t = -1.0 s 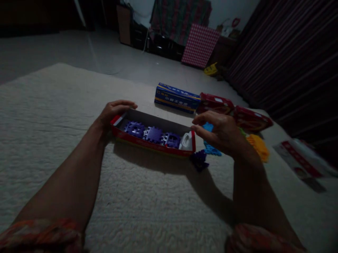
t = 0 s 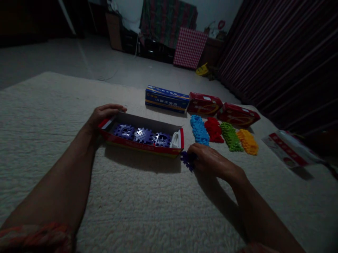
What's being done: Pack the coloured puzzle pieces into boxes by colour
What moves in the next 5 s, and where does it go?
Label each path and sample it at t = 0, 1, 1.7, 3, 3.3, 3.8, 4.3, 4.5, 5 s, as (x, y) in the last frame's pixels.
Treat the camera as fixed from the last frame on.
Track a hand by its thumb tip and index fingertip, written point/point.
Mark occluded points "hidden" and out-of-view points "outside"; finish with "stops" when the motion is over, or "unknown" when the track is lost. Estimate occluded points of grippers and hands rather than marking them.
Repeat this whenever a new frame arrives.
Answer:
purple puzzle piece: (189, 158) (187, 159) (188, 158) (160, 140) stops
purple puzzle piece: hidden hidden hidden (188, 163) (188, 163) (186, 161) (186, 156) (186, 155) (201, 140)
right hand: (197, 159)/(188, 159) (190, 159)/(185, 154) (191, 157)/(186, 152) (175, 134)/(177, 130) (198, 157)/(197, 154) (190, 164)/(186, 162) (191, 158)/(189, 154) (190, 157)/(187, 153) (197, 145)/(194, 140)

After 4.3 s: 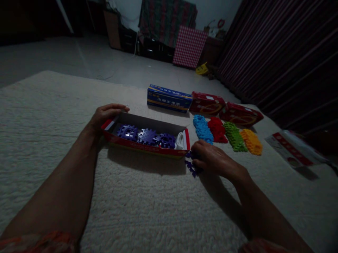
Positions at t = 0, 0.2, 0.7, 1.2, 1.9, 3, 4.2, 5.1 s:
red and lime-green cardboard box: (146, 136) (149, 137) (151, 138) (146, 143) (145, 145) (147, 135) (150, 139) (152, 139)
purple puzzle piece: (192, 157) (192, 156) (208, 141) (129, 128) (124, 128) (126, 132) stops
purple open-frame puzzle piece: (192, 169) (192, 169) (192, 169) (192, 169) (192, 169) (192, 167) (157, 127) (165, 141)
right hand: (197, 159)/(194, 155) (196, 158)/(192, 154) (203, 146)/(200, 141) (131, 130)/(128, 125) (127, 130)/(123, 124) (196, 174)/(188, 169) (158, 129)/(155, 122) (181, 117)/(184, 117)

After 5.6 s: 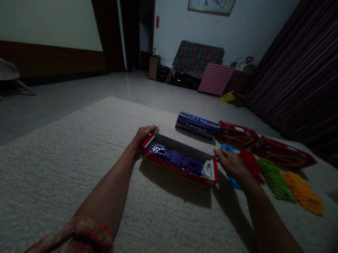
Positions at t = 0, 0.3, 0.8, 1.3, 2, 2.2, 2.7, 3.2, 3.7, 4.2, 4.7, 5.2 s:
red and lime-green cardboard box: (179, 161) (178, 160) (179, 160) (179, 159) (177, 159) (177, 159) (179, 159) (179, 159) (178, 160) (179, 160) (175, 151) (156, 127)
left hand: (157, 126)/(158, 129) (156, 124)/(156, 124) (156, 124)/(155, 119) (152, 131)/(153, 121) (148, 138)/(148, 133) (146, 137)/(148, 134) (145, 145)/(149, 135) (145, 147)/(148, 140) (147, 146)/(147, 144) (155, 149)/(156, 141) (158, 150)/(163, 150) (145, 132)/(152, 127)
right hand: (214, 150)/(213, 157) (212, 150)/(210, 147) (214, 149)/(218, 141) (225, 152)/(226, 142) (212, 165)/(214, 162) (211, 166)/(213, 163) (212, 165)/(214, 163) (212, 167)/(214, 166) (211, 168)/(211, 170) (210, 172)/(213, 168) (200, 164)/(199, 162) (177, 135)/(174, 130)

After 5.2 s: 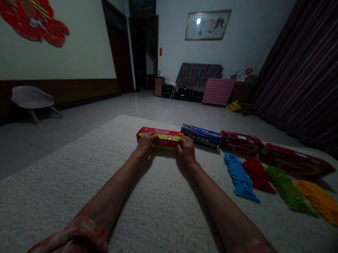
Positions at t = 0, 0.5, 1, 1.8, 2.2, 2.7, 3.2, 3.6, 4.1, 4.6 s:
red and lime-green cardboard box: (161, 139) (158, 132) (158, 128) stops
blue cardboard box: (201, 137) (201, 137) (201, 137) (202, 136) (203, 137) (202, 167) (209, 196) (209, 193) (207, 190) (205, 187)
left hand: (152, 143)/(158, 139) (149, 136)/(155, 132) (152, 129)/(154, 127) (184, 135)/(188, 131) (183, 137)/(187, 132) (169, 164)/(178, 153) (170, 178)/(176, 170) (177, 171)/(176, 164) (175, 173)/(181, 168) (175, 174)/(182, 168)
right hand: (180, 145)/(177, 141) (168, 150)/(166, 143) (166, 146)/(167, 139) (216, 145)/(218, 136) (215, 145)/(215, 138) (222, 171)/(217, 163) (228, 189)/(222, 187) (225, 185)/(222, 177) (223, 186)/(215, 175) (222, 182)/(215, 176)

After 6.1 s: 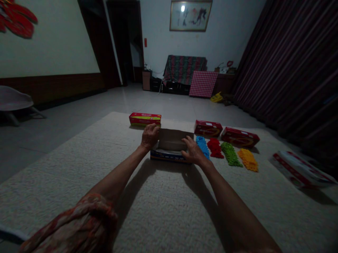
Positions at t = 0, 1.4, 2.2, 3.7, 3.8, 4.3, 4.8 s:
left hand: (158, 132)/(160, 131) (154, 142)/(158, 141) (153, 136)/(157, 135) (154, 138)/(154, 138) stops
right hand: (183, 151)/(182, 140) (191, 147)/(191, 142) (191, 144)/(189, 140) (210, 154)/(207, 153) (210, 157)/(207, 155) (208, 159)/(205, 155) (208, 159)/(204, 155)

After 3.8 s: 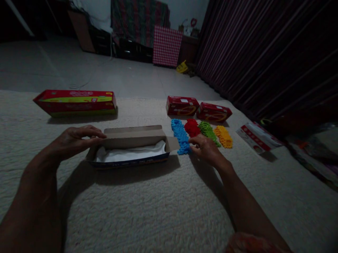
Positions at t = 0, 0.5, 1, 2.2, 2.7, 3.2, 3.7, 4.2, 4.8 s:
light blue puzzle piece: (184, 150) (184, 150) (184, 150) (187, 161) (187, 161) (187, 161) (187, 161) hidden hidden
light blue open-frame puzzle piece: hidden hidden hidden (186, 142) (187, 136) (122, 154) (115, 157) (113, 157) (112, 157)
right hand: (192, 146)/(187, 144) (189, 149)/(185, 144) (189, 150)/(184, 145) (187, 142)/(184, 139) (189, 131)/(188, 130) (124, 147)/(126, 147) (119, 151)/(121, 153) (119, 150)/(119, 152) (122, 159)/(123, 159)

